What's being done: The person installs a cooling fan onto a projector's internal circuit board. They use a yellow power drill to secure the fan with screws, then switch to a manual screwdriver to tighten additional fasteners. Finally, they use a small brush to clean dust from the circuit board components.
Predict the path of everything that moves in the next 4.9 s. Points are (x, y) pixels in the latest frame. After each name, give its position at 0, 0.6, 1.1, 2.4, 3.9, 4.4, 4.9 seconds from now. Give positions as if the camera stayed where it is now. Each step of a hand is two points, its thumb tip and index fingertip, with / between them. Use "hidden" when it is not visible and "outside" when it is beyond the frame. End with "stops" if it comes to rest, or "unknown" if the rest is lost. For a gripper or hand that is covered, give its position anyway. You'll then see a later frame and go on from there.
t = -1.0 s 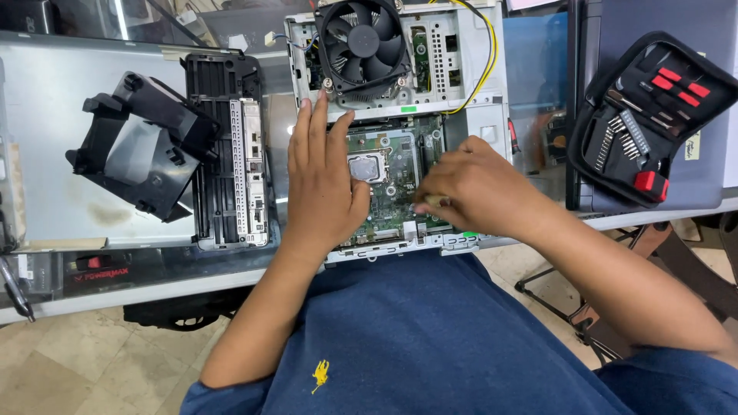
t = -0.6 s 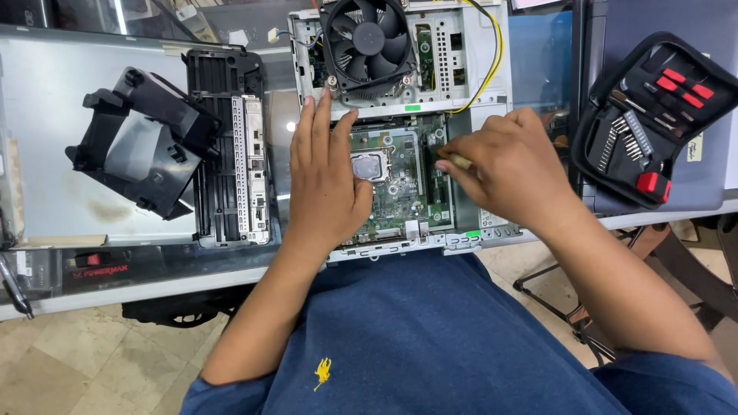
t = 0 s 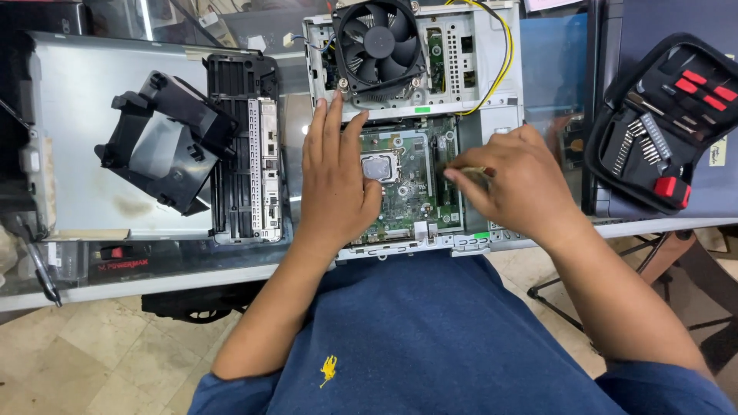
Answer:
small wooden-handled brush: (475, 172) (473, 185) (419, 162) (508, 190) (483, 137) (481, 134) (485, 126)
left hand: (359, 179)/(367, 114) (350, 178)/(349, 110) (346, 190)/(335, 122) (348, 169)/(331, 143) (341, 172)/(324, 142) (343, 176)/(324, 142) (348, 174)/(322, 143)
right hand: (454, 175)/(457, 171) (452, 185)/(457, 186) (420, 172)/(410, 154) (462, 216)/(450, 209) (446, 158)/(435, 134) (439, 140)/(432, 121) (429, 134)/(426, 130)

